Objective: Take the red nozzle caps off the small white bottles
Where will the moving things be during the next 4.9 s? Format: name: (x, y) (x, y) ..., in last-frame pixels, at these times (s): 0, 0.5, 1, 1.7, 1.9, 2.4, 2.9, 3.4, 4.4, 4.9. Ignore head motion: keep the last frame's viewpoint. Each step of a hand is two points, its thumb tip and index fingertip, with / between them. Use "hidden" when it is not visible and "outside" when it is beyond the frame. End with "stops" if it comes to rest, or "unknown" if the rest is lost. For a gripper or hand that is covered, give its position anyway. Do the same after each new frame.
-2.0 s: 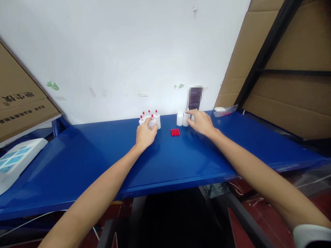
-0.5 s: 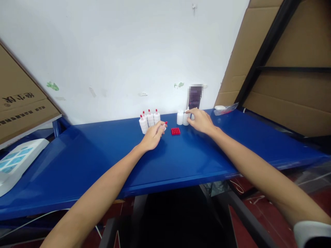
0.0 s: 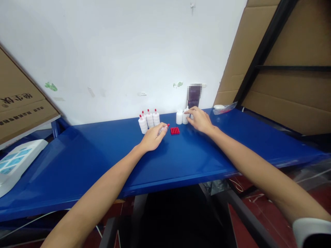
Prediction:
small red nozzle cap: (168, 125) (170, 128) (170, 129) hidden hidden hidden (181, 127) (182, 126) hidden hidden
left hand: (168, 128)/(168, 130) (169, 131)/(169, 131) (170, 133)/(170, 133) (170, 135)/(169, 135) (171, 135)/(170, 136) (166, 132)/(169, 124) stops
right hand: (188, 117)/(184, 114) (176, 122)/(178, 123) (169, 130)/(171, 131) (169, 132)/(173, 135) (169, 129)/(175, 134) (179, 119)/(183, 123) (181, 129)/(180, 127) (183, 128)/(181, 129) (175, 126)/(173, 128) (177, 123)/(179, 128)

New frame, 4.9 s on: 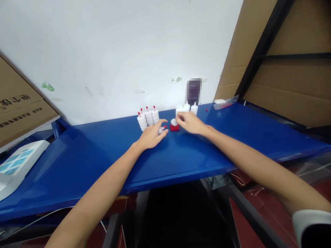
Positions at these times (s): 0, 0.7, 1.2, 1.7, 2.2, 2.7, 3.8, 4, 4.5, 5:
white nozzle top: (174, 122) (190, 116) (190, 119) stops
small red nozzle cap: (165, 127) (165, 125) (168, 130) (176, 126) (183, 123) (183, 122) (180, 124) (180, 125) hidden hidden
left hand: (168, 130)/(167, 123) (166, 130)/(167, 127) (167, 135)/(167, 133) (165, 131)/(170, 125) (167, 132)/(170, 128) stops
right hand: (177, 119)/(179, 124) (186, 117)/(188, 118) (166, 132)/(171, 134) (173, 121)/(180, 128) (183, 127)/(185, 128) (184, 127)/(185, 127) (181, 125)/(180, 123) (182, 125)/(180, 124) (179, 119)/(180, 122) (167, 129)/(170, 134)

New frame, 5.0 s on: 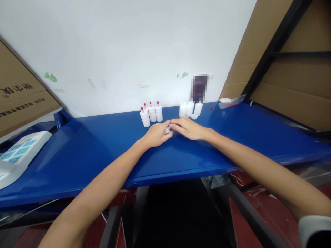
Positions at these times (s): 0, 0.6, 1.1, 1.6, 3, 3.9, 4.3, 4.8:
white bottle-shaped stack of nozzle tops: (167, 130) (162, 126) (164, 126) (164, 130) (163, 127) stops
small red nozzle cap: hidden hidden (168, 122) (168, 126) (186, 123) (184, 122) (184, 123) hidden
left hand: (173, 131)/(173, 128) (168, 122)/(163, 130) (168, 126)/(170, 125) (171, 131)/(169, 131) (169, 128)/(170, 127) (169, 128)/(170, 127) (170, 128)/(170, 126) (172, 128)/(173, 114)
right hand: (169, 126)/(172, 131) (199, 107)/(199, 113) (195, 108)/(196, 111) (169, 127)/(172, 129) (187, 125)/(187, 125) (185, 124)/(185, 125) (185, 124)/(186, 125) (172, 127)/(174, 129)

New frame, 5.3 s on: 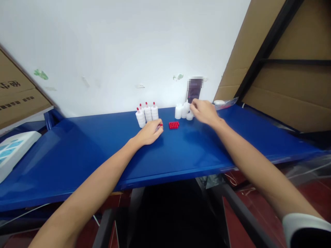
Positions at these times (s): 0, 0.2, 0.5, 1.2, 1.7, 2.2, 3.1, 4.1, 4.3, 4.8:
white bottle-shaped stack of nozzle tops: (158, 127) (157, 126) (158, 127) (159, 130) (161, 134) (155, 126) (159, 129) (161, 131) stops
white nozzle top: (191, 108) (190, 109) (189, 112) (189, 114) stops
small red nozzle cap: (161, 125) (160, 122) (162, 123) (165, 125) hidden hidden (183, 121) (181, 124) stops
left hand: (163, 127)/(162, 129) (163, 124)/(160, 129) (161, 124)/(158, 133) (164, 121)/(164, 132) (167, 126)/(166, 137) (157, 120)/(159, 127) (165, 127)/(162, 135) (166, 130)/(164, 136) stops
right hand: (191, 106)/(191, 111) (195, 105)/(195, 110) (193, 107)/(193, 111) (165, 128)/(167, 128) (163, 126)/(167, 135) (173, 118)/(183, 124) (182, 122)/(184, 126) (182, 127)/(182, 127) stops

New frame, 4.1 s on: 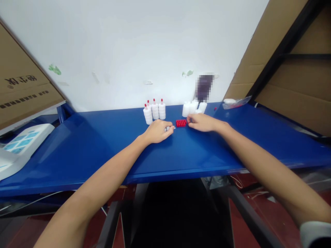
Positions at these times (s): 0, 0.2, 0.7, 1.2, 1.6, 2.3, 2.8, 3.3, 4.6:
left hand: (173, 128)/(171, 133) (174, 128)/(170, 134) (173, 128)/(171, 134) (173, 128)/(170, 134) (174, 128)/(171, 134) (174, 124)/(172, 129) (174, 122)/(175, 119) (170, 125)/(171, 129) (171, 125)/(172, 129)
right hand: (190, 125)/(189, 125) (191, 125)/(190, 125) (190, 125)/(190, 125) (188, 125)/(190, 126) (188, 125)/(190, 126) (178, 125)/(181, 128) (175, 126)/(181, 129) (203, 106)/(204, 111) (197, 106)/(198, 111)

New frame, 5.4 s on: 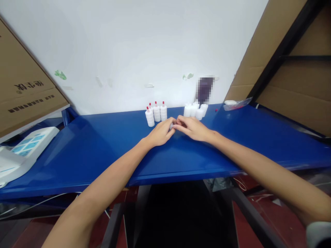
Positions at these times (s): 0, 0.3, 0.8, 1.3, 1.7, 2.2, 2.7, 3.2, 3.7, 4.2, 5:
white bottle-shaped stack of nozzle tops: (171, 126) (171, 127) (170, 126) (168, 126) (170, 127) (170, 128) (170, 128) (170, 127) (175, 128) (200, 109) (200, 109)
small red nozzle cap: (176, 123) (176, 122) (177, 123) (185, 125) (190, 126) (190, 126) (189, 127) hidden hidden hidden hidden
left hand: (176, 128)/(177, 127) (177, 127)/(176, 128) (178, 125)/(175, 131) (172, 117)/(171, 128) (174, 119)/(172, 129) (175, 120)/(172, 130) (175, 121)/(172, 130) (174, 120)/(173, 129) (181, 133)/(178, 125) (152, 110)/(147, 119) (146, 107)/(146, 110)
right hand: (174, 126)/(182, 128) (175, 124)/(180, 129) (176, 123)/(181, 128) (186, 115)/(190, 119) (192, 129)/(193, 129) (193, 129)/(192, 130) (192, 128)/(192, 130) (188, 124)/(191, 127) (176, 124)/(181, 129) (204, 102)/(202, 106) (203, 105)/(203, 107)

